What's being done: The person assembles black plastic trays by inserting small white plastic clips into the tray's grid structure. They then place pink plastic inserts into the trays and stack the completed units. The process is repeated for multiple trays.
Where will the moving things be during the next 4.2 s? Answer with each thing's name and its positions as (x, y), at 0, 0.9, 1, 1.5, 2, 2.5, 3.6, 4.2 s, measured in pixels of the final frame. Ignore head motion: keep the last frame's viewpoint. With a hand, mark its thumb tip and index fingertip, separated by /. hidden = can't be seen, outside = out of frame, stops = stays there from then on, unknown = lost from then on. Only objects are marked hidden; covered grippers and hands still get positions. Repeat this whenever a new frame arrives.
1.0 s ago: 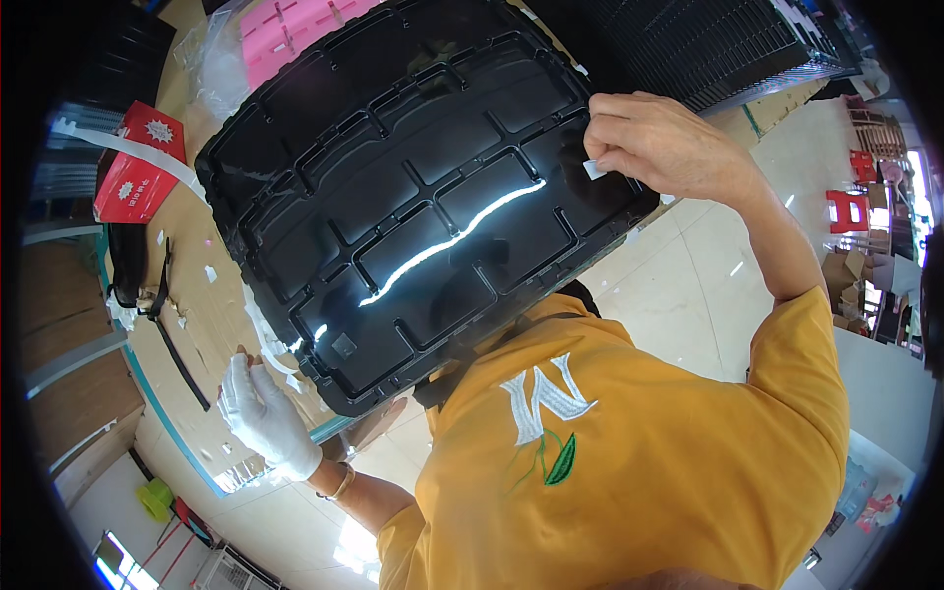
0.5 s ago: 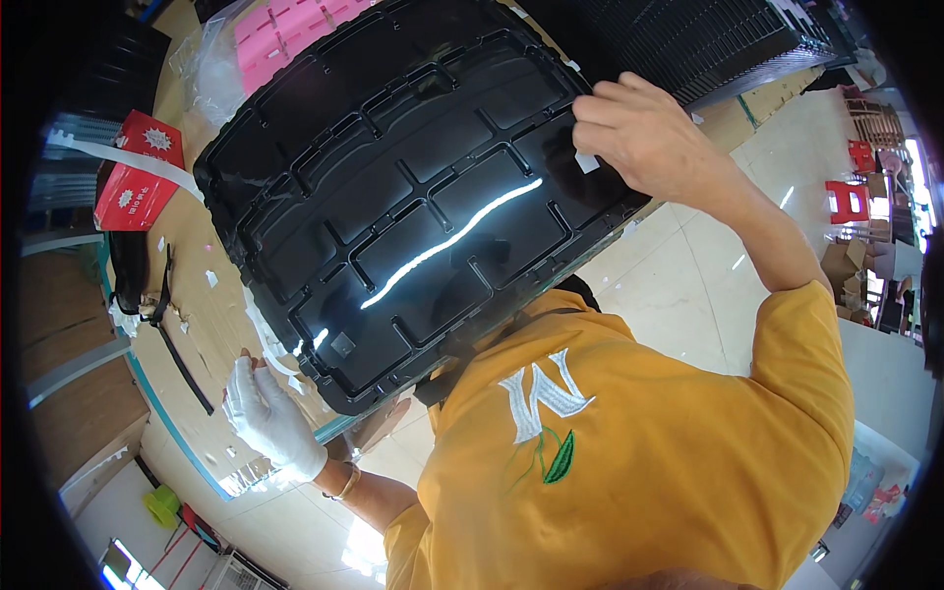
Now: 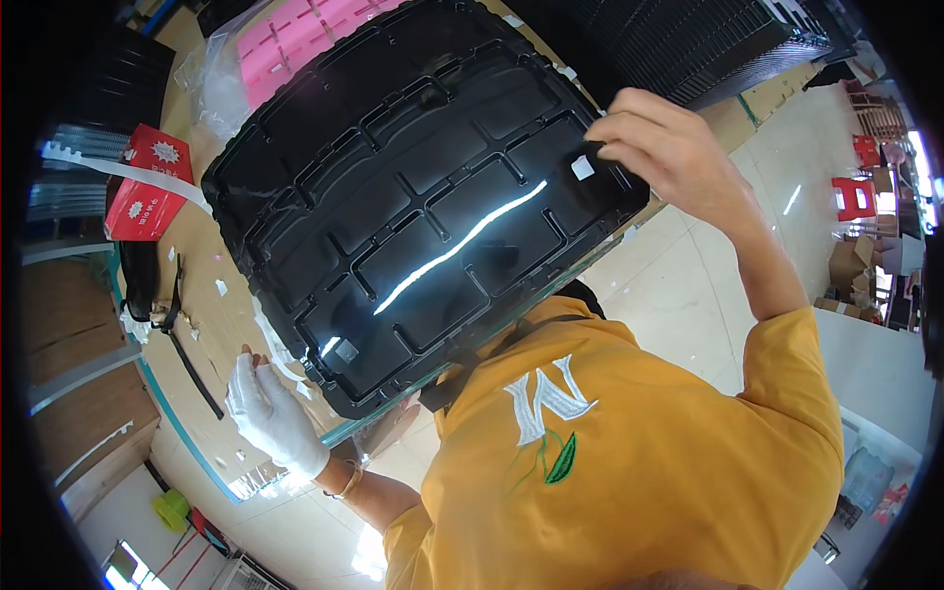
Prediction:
pink slotted insert sheet: (302, 35) (302, 35) (302, 35) (302, 35) (288, 22) (280, 21) outside (219, 118)
small white paper tab: (583, 168) (620, 164) (624, 109) hidden hidden hidden hidden hidden
left hand: (257, 368)/(248, 357) (257, 377)/(246, 365) (252, 370)/(241, 356) (237, 108)/(242, 96) (272, 114)/(260, 116) (241, 98)/(240, 108) (189, 33)/(185, 27) (230, 291)/(225, 253)
right hand: (612, 149)/(611, 140) (645, 155)/(641, 149) (651, 116)/(639, 98) outside (420, 14)/(427, 1) outside outside (525, 52)/(508, 44)

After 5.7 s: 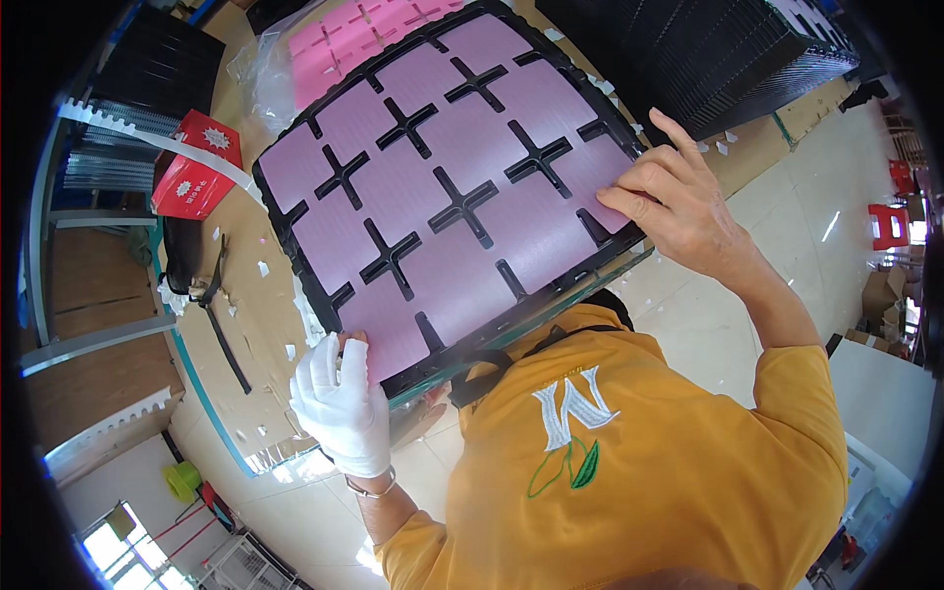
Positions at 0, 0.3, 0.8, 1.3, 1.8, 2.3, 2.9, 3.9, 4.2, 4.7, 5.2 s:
black plastic tray: (440, 180) (440, 180) (440, 180) (440, 180) (440, 180) (440, 180) (440, 180) (440, 180) (447, 174) outside outside
pink slotted insert sheet: (440, 174) (440, 174) (442, 172) (439, 171) (440, 172) (441, 166) (441, 167) (441, 167) (444, 164) outside outside
left hand: (349, 375)/(356, 342) (350, 373)/(357, 340) (348, 366)/(356, 336) (345, 363)/(351, 333) (397, 384)/(358, 344) (454, 386)/(398, 337) (334, 209)/(312, 168) (260, 249)/(249, 235) (307, 277)/(308, 263) (245, 194)/(246, 159) outside
right hand: (634, 200)/(612, 194) (635, 202)/(614, 197) (642, 199)/(620, 189) (645, 197)/(622, 187) (661, 203)/(629, 180) (643, 209)/(617, 184) (504, 88)/(485, 50) (570, 45)/(563, 32) (601, 79)/(589, 79) unknown

